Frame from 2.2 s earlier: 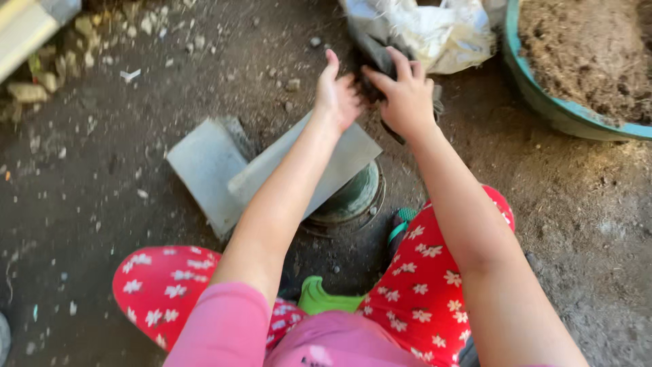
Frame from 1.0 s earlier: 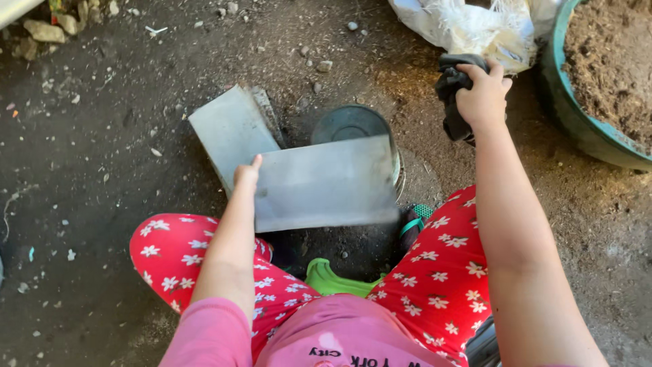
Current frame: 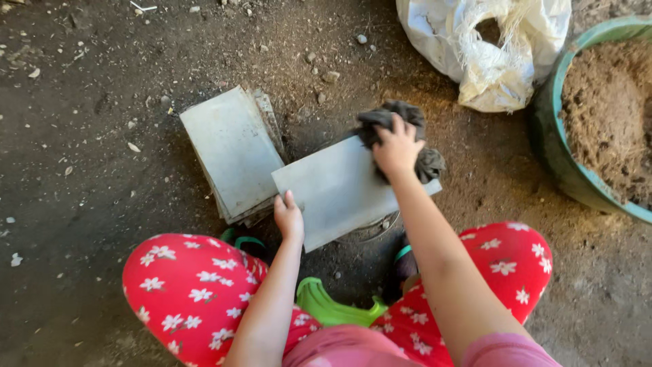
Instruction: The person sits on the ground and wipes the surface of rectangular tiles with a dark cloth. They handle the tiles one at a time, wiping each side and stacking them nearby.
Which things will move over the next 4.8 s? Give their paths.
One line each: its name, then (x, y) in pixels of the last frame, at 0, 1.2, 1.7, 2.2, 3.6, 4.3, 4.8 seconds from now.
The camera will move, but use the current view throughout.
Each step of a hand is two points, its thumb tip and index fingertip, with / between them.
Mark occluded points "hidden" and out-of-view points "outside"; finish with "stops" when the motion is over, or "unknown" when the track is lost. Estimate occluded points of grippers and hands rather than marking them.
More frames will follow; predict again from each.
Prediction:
dark cloth: (400, 141) (443, 160) (331, 105) (493, 158) (491, 148) (423, 137) (397, 148)
gray rectangular tile: (351, 191) (345, 171) (384, 156) (362, 166) (376, 169) (356, 171) (357, 176)
left hand: (289, 191)/(289, 193) (275, 179)/(277, 184) (289, 154)/(288, 154) (288, 160)/(288, 158) (334, 200)/(342, 193) (304, 193)/(308, 192) (302, 197)/(306, 192)
right hand: (376, 147)/(377, 127) (438, 158)/(441, 141) (325, 160)/(302, 127) (479, 143)/(485, 114) (515, 137)/(517, 117) (428, 142)/(424, 118) (385, 164)/(377, 152)

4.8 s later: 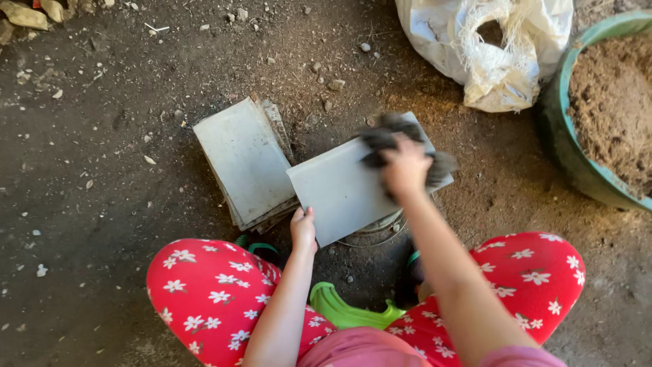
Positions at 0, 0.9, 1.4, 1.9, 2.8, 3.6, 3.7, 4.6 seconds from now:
dark cloth: (403, 151) (459, 127) (332, 175) (483, 162) (547, 149) (518, 131) (493, 129) (485, 125)
gray rectangular tile: (365, 179) (358, 176) (360, 169) (360, 165) (370, 171) (353, 192) (363, 193) (366, 194)
left hand: (311, 202)/(315, 197) (291, 188)/(294, 187) (289, 185)/(291, 184) (329, 215)/(330, 220) (471, 103)/(478, 59) (312, 137)/(288, 142) (304, 152)/(285, 163) (291, 184)/(290, 193)
right hand: (392, 167)/(383, 155) (435, 140)/(447, 120) (328, 196)/(320, 189) (477, 163)/(478, 136) (544, 142)/(551, 106) (516, 127)/(519, 94) (492, 128)/(487, 94) (451, 112)/(450, 95)

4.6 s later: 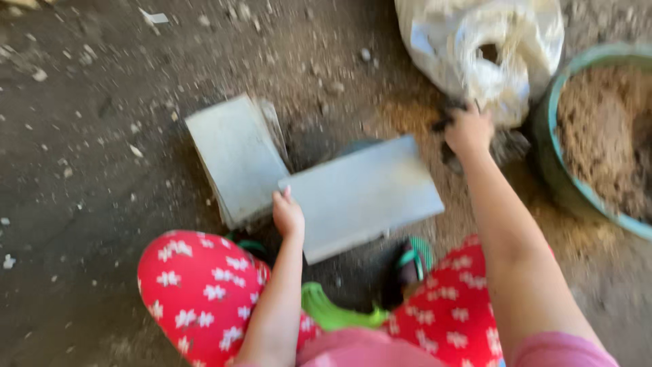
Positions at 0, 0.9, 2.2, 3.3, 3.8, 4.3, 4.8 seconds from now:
dark cloth: (479, 138) (473, 155) (374, 145) (376, 193) stops
gray rectangular tile: (360, 198) (343, 183) (331, 105) outside outside outside outside
left hand: (285, 184)/(283, 193) (278, 180)/(279, 177) (262, 169)/(265, 161) (357, 162)/(365, 159) (330, 145)/(340, 141) (327, 146)/(335, 141) (282, 154)/(280, 144)
right hand: (447, 123)/(447, 107) (477, 152)/(473, 127) (384, 143)/(389, 116) outside outside outside outside

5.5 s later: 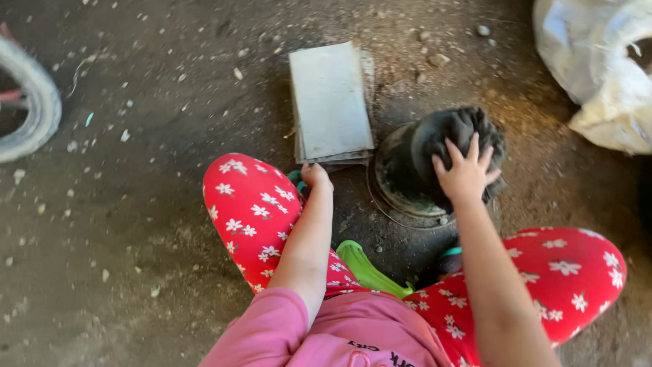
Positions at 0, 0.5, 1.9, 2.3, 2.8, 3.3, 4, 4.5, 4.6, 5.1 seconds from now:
dark cloth: (464, 148) (461, 152) (458, 154) (457, 154) (452, 149) (502, 150) (398, 153) (510, 123) (539, 124) (409, 148)
gray rectangular tile: (330, 101) (332, 101) (337, 100) (338, 98) (337, 68) (411, 52) (449, 164) (427, 161) (437, 158) (454, 152)
left hand: (314, 157)/(307, 150) (329, 157)/(307, 150) (371, 133)/(376, 114) (369, 135)/(375, 113) (358, 80)/(364, 69) (327, 14)/outside (356, 141)/(354, 147) stops
right hand: (431, 159)/(446, 139) (433, 163)/(442, 144) (428, 164)/(439, 144) (427, 162)/(439, 142) (424, 158)/(438, 137) (517, 136)/(530, 118) (374, 174)/(368, 152) (498, 120)/(494, 102) (529, 117)/(524, 107) (390, 163)/(384, 149)

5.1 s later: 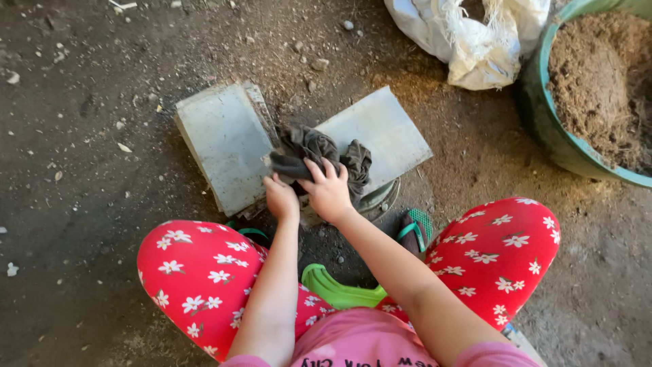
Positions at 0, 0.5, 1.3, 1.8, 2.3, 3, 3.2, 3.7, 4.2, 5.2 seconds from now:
dark cloth: (321, 161) (493, 124) (456, 110) (435, 100) (514, 91) (508, 98) (485, 100) (412, 125) (368, 134) (372, 144)
gray rectangular tile: (362, 148) (349, 158) (351, 156) (352, 154) (357, 161) (339, 96) (340, 93) (277, 51) (277, 51) (278, 41)
left hand: (276, 173)/(275, 179) (276, 166)/(275, 174) (279, 168)/(277, 174) (402, 95)/(426, 118) (407, 147)/(427, 129) (278, 85)/(275, 96) (290, 135)/(295, 143) (242, 118)/(241, 125) (287, 93)/(283, 91) (278, 63)/(268, 62)
right hand: (308, 184)/(297, 173) (466, 114)/(458, 97) (438, 100)/(438, 77) (445, 106)/(440, 74) (525, 78)/(534, 50) (517, 81)/(524, 56) (496, 90)/(500, 63) (408, 124)/(398, 102) (362, 170)/(346, 152) (360, 178)/(347, 159)

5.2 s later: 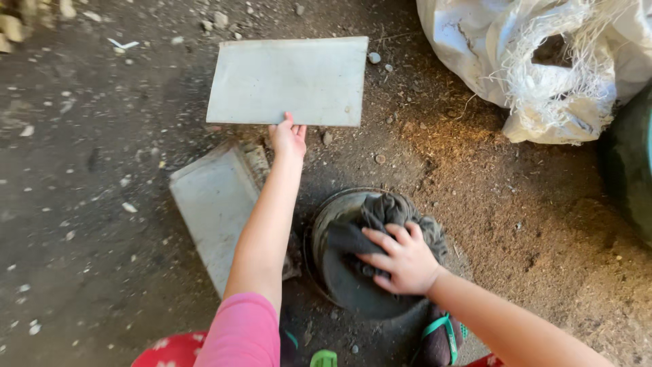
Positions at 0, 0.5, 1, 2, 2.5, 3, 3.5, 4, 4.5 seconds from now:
dark cloth: (395, 234) (437, 230) (481, 267) (537, 224) (329, 231) (445, 203) (514, 249) (508, 269) (615, 219)
gray rectangular tile: (288, 82) (255, 173) (369, 245) (383, 224) (386, 219) (365, 225) (371, 214) (357, 246) (360, 231)
left hand: (289, 109)/(278, 105) (274, 227)/(264, 216) (393, 287)/(393, 279) (312, 253)/(312, 248) (301, 243)/(302, 235) (301, 241)/(303, 234) (295, 243)/(298, 236) (413, 227)/(424, 235) (459, 236)/(487, 208)
right hand: (378, 278)/(362, 256) (437, 230)/(436, 213) (484, 261)/(491, 237) (504, 217)/(512, 193) (320, 251)/(304, 234) (433, 228)/(427, 199) (494, 254)/(496, 235) (519, 286)/(509, 261) (626, 216)/(635, 181)

